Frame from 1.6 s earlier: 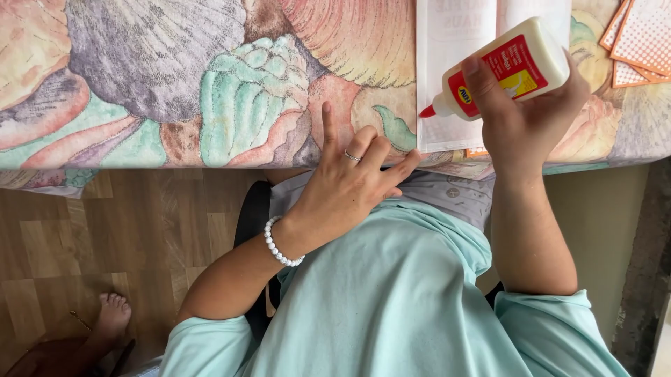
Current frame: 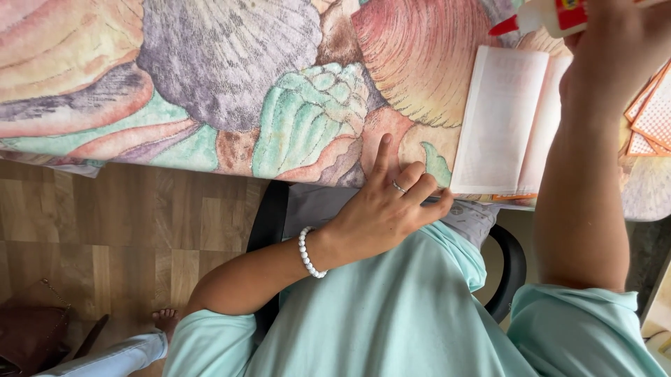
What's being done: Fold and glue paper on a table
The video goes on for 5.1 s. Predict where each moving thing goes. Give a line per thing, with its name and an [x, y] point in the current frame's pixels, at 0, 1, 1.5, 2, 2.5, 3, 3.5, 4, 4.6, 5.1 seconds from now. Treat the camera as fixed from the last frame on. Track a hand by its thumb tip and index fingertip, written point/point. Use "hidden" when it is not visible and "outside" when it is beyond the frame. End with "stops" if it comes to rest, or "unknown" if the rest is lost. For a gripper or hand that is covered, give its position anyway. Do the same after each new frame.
white glue bottle with red tip: [571, 10] [618, 195] outside stops
orange and white Waffle Haus wrapper: [514, 124] [565, 185] [516, 170] [600, 298] [594, 307] [551, 285] [585, 265] [535, 207] [595, 240] [587, 243]
left hand: [412, 197]/[444, 193] [496, 273]/[510, 262] [489, 220]/[489, 217] [542, 268]/[550, 251] [540, 264]/[537, 253] [529, 237]/[518, 229] [552, 243]/[545, 236] [458, 168]/[451, 161] [533, 199]/[525, 186] [517, 200]/[512, 186]
right hand: outside/[633, 15] [612, 191]/[652, 195] [610, 224]/outside [569, 270]/outside [597, 273]/outside [572, 236]/[652, 184] [567, 255]/outside [543, 228]/[616, 166] [617, 226]/outside [615, 216]/outside

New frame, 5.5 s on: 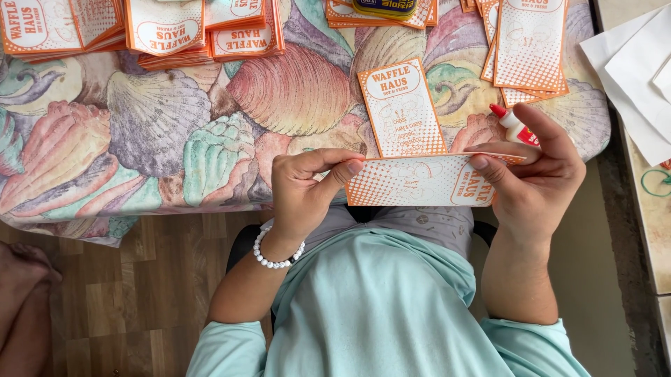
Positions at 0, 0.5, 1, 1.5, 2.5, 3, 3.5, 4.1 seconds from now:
orange and white Waffle Haus wrapper: [425, 180] [400, 165] [377, 149] [386, 152] [536, 40] [510, 48] stops
orange and white Waffle Haus wrapper: [402, 112] [402, 112] [402, 112] [402, 112] [412, 103] [422, 109] [402, 95] [409, 95]
left hand: [357, 162]/[359, 156] [334, 137]/[336, 138] [363, 182]/[346, 144] [355, 179]/[349, 145] [426, 168]/[425, 153] [422, 163]/[421, 166] [366, 147]/[371, 124] [373, 204]/[365, 159]
right hand: [474, 160]/[522, 109] [436, 120]/[460, 80] [399, 119]/[398, 81] [437, 124]/[431, 90] [578, 22]/[599, 35] [540, 100]/[567, 72] [392, 183]/[393, 154] [439, 168]/[439, 139]

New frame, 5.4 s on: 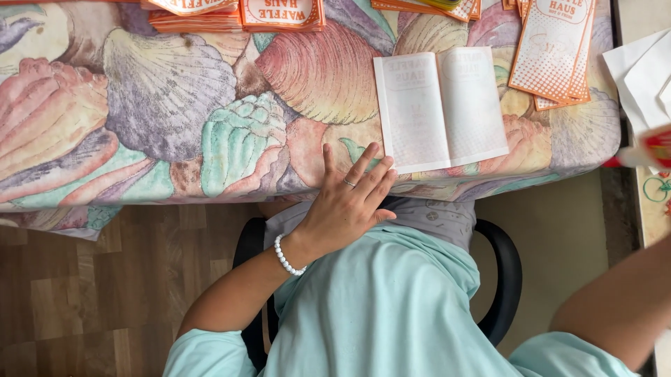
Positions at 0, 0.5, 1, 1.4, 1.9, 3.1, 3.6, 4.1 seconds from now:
white glue bottle with red tip: [654, 150] [582, 155] [563, 184] [477, 173] [452, 163] [486, 157] [519, 156] [555, 155]
orange and white Waffle Haus wrapper: [441, 110] [443, 111] [441, 112] [443, 113] [447, 109] [450, 116] [451, 121] [451, 124]
left hand: [401, 217]/[395, 171] [399, 216]/[397, 174] [391, 210]/[398, 178] [385, 209]/[395, 181] [384, 208]/[397, 181] stops
right hand: [637, 149]/[665, 127] [610, 184]/[609, 178] [584, 184]/[559, 179] [461, 174]/[513, 145] [435, 161]/[470, 157] [473, 150]/[505, 154] [509, 147]/[545, 149] [548, 143]/[561, 154]

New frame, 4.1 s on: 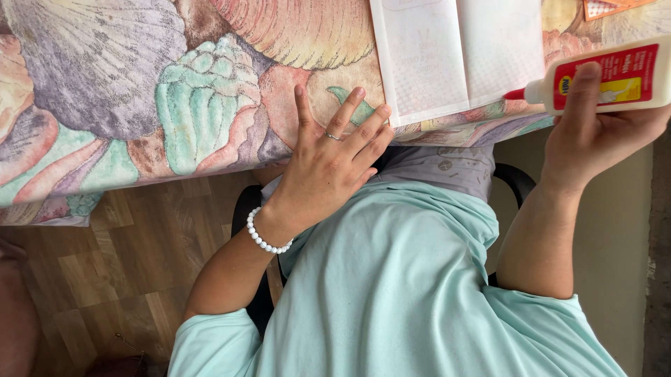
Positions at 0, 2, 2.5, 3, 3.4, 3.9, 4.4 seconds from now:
white glue bottle with red tip: [603, 81] [430, 11] outside outside [602, 75] stops
orange and white Waffle Haus wrapper: [461, 50] [417, 81] [412, 69] [435, 53] [407, 49] [396, 75] [431, 189]
left hand: [377, 161]/[393, 127] [342, 159]/[387, 140] [349, 161]/[387, 144] [357, 160]/[369, 163] [381, 79]/[345, 9] [379, 16]/outside [327, 161]/[336, 137]
right hand: [592, 64]/[608, 78] outside outside outside [594, 68]/[620, 68] [641, 100]/outside [478, 154]/[446, 84]

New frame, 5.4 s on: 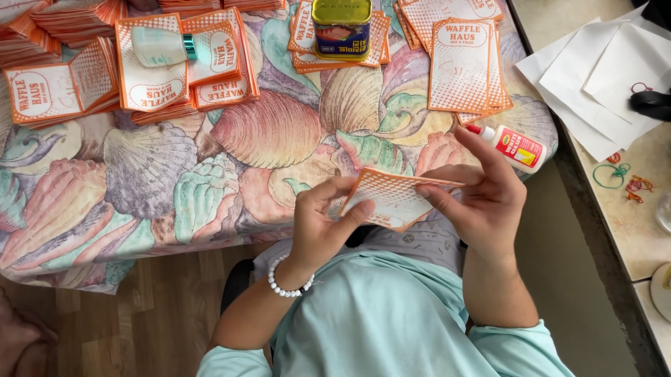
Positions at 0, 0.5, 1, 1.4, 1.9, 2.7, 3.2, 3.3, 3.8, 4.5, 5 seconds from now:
orange and white Waffle Haus wrapper: [393, 199] [392, 186] [384, 166] [385, 172] [395, 174] [405, 171] [403, 175] [398, 168] [377, 148] [376, 156] [453, 181]
left hand: [372, 203]/[368, 187] [361, 172]/[361, 169] [362, 163]/[357, 130] [372, 169]/[356, 132] [369, 188]/[347, 169] [360, 167]/[358, 158] [350, 160]/[351, 157] [342, 146]/[345, 146] [366, 170]/[348, 135] [353, 173]/[343, 146] [381, 215]/[373, 192]
right hand: [420, 192]/[459, 133] [416, 169]/[464, 108] [369, 119]/[371, 76] [365, 130]/[354, 106] [439, 193]/[456, 170] [447, 166]/[488, 122] [448, 157]/[482, 115] [437, 138]/[458, 110] [397, 113]/[415, 69] [441, 140]/[448, 101] [458, 186]/[469, 178]

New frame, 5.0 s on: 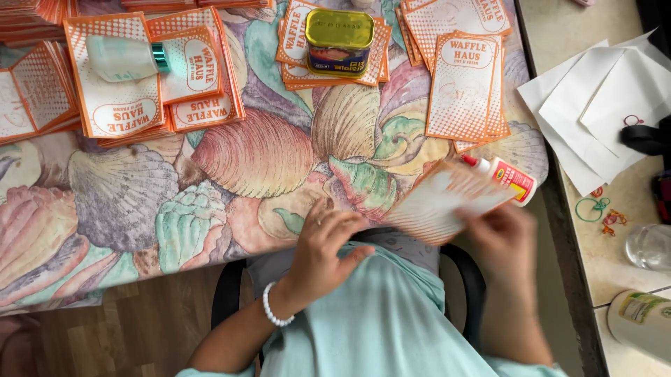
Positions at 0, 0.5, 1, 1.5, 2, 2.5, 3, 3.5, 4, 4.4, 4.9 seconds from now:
orange and white Waffle Haus wrapper: [451, 201] [471, 70] [497, 61] hidden hidden hidden hidden hidden hidden hidden hidden
rectangular meat tin with gold lid: [339, 43] [339, 43] [339, 43] [339, 43] [339, 43] [339, 43] [359, 39] [311, 148] stops
stack of Waffle Haus wrappers: [496, 110] [476, 97] [483, 84] [500, 69] [502, 83] [517, 17] [478, 18] stops
fanned bunch of Waffle Haus wrappers: [331, 75] [331, 75] [331, 75] [331, 75] [331, 75] [331, 75] [331, 75] [328, 36] [346, 48] [368, 13] [360, 16]
left hand: [376, 252]/[368, 223] [467, 72]/[443, 69] [444, 71]/[433, 55] [485, 92]/[477, 70] [468, 109]/[468, 103] [422, 45]/outside [362, 83]/outside [314, 167]/[306, 121] [287, 116]/[262, 69] [328, 37]/[333, 30] [334, 47]/[307, 27]
right hand: [457, 212]/[469, 203] [476, 74]/[504, 70] [494, 82]/[506, 52] [494, 104]/[531, 39] [491, 118]/[531, 53] [510, 47]/[524, 42] [493, 27]/[524, 17] [351, 77]/[358, 3] [375, 50]/[392, 34] [373, 34]/[389, 8] [384, 35]/[392, 30]

